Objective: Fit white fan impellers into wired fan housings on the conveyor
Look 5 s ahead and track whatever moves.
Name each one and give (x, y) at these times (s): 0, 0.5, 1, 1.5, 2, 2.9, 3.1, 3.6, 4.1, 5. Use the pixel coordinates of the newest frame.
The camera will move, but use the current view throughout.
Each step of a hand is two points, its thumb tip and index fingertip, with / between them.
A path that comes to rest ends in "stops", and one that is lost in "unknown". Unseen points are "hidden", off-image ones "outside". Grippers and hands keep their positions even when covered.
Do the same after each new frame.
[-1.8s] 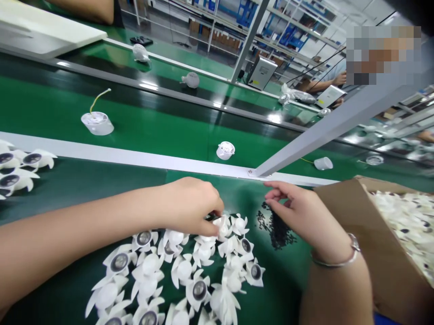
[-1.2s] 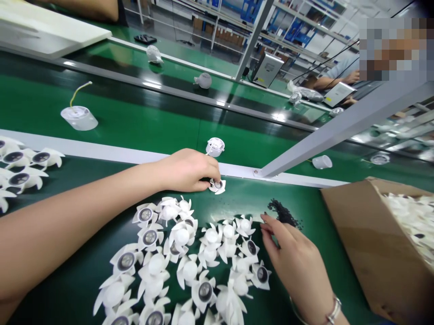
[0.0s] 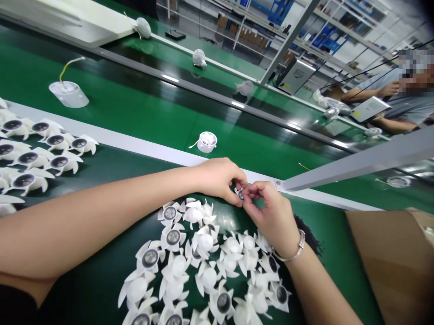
white fan impeller: (206, 213) (206, 213) (206, 213) (206, 213) (206, 213) (207, 212) (217, 201) hidden hidden (236, 213)
white wired fan housing: (395, 192) (395, 192) (306, 168) (287, 179) (252, 200) (257, 151) stops
left hand: (241, 205)/(245, 194) (241, 206)/(246, 192) (247, 206)/(250, 186) (256, 172)/(249, 174) (250, 187)/(245, 178) (203, 221)/(223, 213) (216, 213)/(226, 208) (228, 199)/(232, 207) (245, 236)/(249, 232) (232, 221)/(237, 212)
right hand: (247, 196)/(248, 193) (283, 205)/(275, 198) (305, 171)/(306, 166) unknown

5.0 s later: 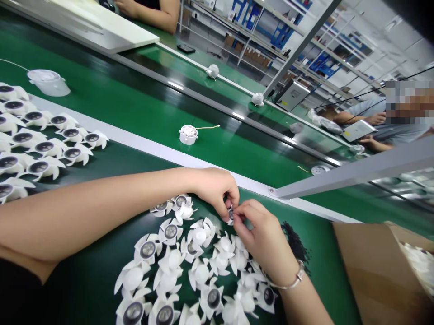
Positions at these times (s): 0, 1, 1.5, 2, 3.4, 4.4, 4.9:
white fan impeller: (231, 215) (233, 201) (225, 200) (235, 192) (252, 202) (237, 188) (231, 182)
white wired fan housing: (319, 170) (319, 170) (319, 170) (319, 170) (319, 170) (319, 170) (239, 130)
left hand: (227, 221)/(232, 213) (233, 205)/(233, 199) (239, 195)/(231, 199) (229, 191)/(237, 191) (249, 211)/(261, 197) (236, 221)/(240, 224) (225, 181)/(242, 182)
right hand: (237, 216)/(233, 218) (292, 225)/(290, 230) (287, 233)/(283, 243) (284, 230)/(286, 239) (259, 221)/(258, 206) (279, 194)/(284, 186) (242, 144)/(233, 131)

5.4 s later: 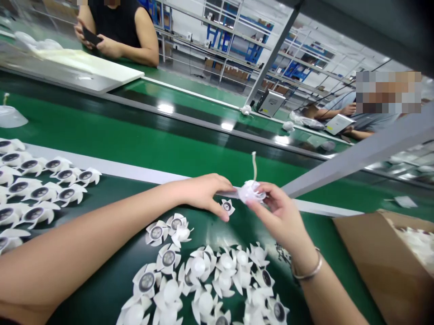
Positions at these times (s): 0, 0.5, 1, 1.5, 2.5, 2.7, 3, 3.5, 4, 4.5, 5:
white fan impeller: (182, 235) (182, 235) (182, 235) (181, 236) (216, 220) (218, 221) stops
white wired fan housing: (251, 191) (233, 203) (226, 208) (191, 161) stops
left hand: (228, 217)/(237, 195) (232, 202)/(229, 198) (228, 201)/(224, 197) (169, 239)/(201, 227) (207, 230)/(213, 219) (212, 230)/(216, 221) (212, 228)/(216, 219) (212, 229)/(218, 217) (220, 226)/(217, 217) (224, 219)/(214, 212) (226, 219)/(215, 212)
right hand: (250, 197)/(256, 190) (231, 214)/(227, 205) (229, 214)/(227, 207) (229, 218)/(223, 216) (226, 213)/(221, 217) (223, 215)/(218, 219) (223, 217)/(217, 218) (224, 221)/(217, 221) (302, 206)/(300, 196) (333, 199)/(330, 201) (315, 198)/(314, 200)

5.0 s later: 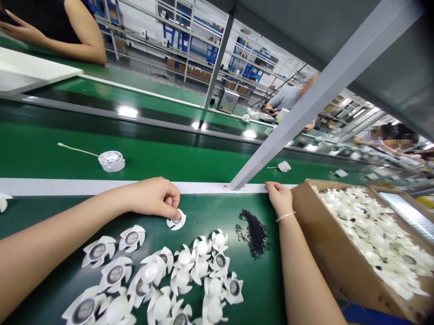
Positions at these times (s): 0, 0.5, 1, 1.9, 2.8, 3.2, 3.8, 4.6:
white fan impeller: (201, 247) (201, 247) (201, 247) (201, 247) (201, 247) (194, 260) (189, 229) hidden
white wired fan housing: (284, 166) (284, 166) (275, 164) (252, 182) (193, 212) (143, 148) stops
left hand: (181, 218)/(171, 213) (181, 218)/(171, 212) (183, 216)/(172, 212) (183, 201)/(176, 207) (170, 221)/(155, 216) (184, 280)/(190, 258) (185, 244)/(189, 225) (166, 225)/(191, 200)
right hand: (267, 182)/(268, 183) (267, 177)/(269, 177) (273, 162)/(286, 162) (251, 190)/(260, 171) (189, 221)/(183, 215) (238, 211)/(236, 216) (244, 224)/(243, 232) (243, 225)/(247, 233)

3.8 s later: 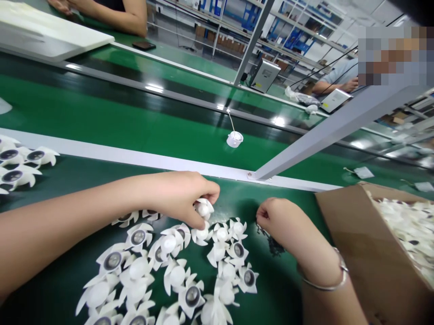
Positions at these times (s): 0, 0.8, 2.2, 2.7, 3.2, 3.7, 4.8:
white fan impeller: (204, 209) hidden (201, 185) (207, 191) (211, 198) (209, 199) (204, 199)
left hand: (203, 224)/(208, 206) (185, 202)/(210, 182) (195, 195)/(203, 183) (197, 200)/(205, 190) (198, 206)/(202, 198) (198, 207)/(203, 199) (198, 207)/(206, 197)
right hand: (266, 216)/(264, 224) (264, 217)/(268, 226) (273, 225)/(274, 233) (267, 212)/(270, 219) (209, 202)/(209, 207) (207, 199)/(210, 203) (285, 192)/(290, 195)

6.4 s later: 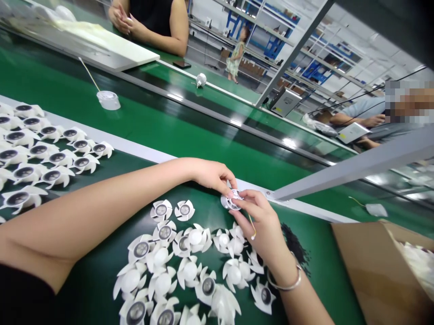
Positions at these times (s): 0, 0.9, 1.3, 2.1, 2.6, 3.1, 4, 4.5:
white fan impeller: (184, 210) (190, 212) (215, 204) (225, 200) (229, 211) stops
white wired fan housing: (231, 200) (256, 172) stops
white wired fan housing: (376, 209) (376, 209) (376, 209) (376, 209) (376, 209) (376, 209) (284, 211) (253, 212)
left hand: (232, 199)/(235, 195) (197, 214)/(222, 181) (225, 203)/(227, 183) (231, 203)/(230, 191) (228, 223)/(232, 210) (225, 221)/(227, 210) (227, 223)/(232, 209) (240, 191)/(238, 191)
right hand: (237, 210)/(230, 202) (289, 209)/(285, 205) (283, 234)/(276, 240) (279, 233)/(279, 243) (237, 214)/(232, 215) (234, 209)/(232, 212) (304, 182)/(308, 189) (260, 219)/(265, 210)

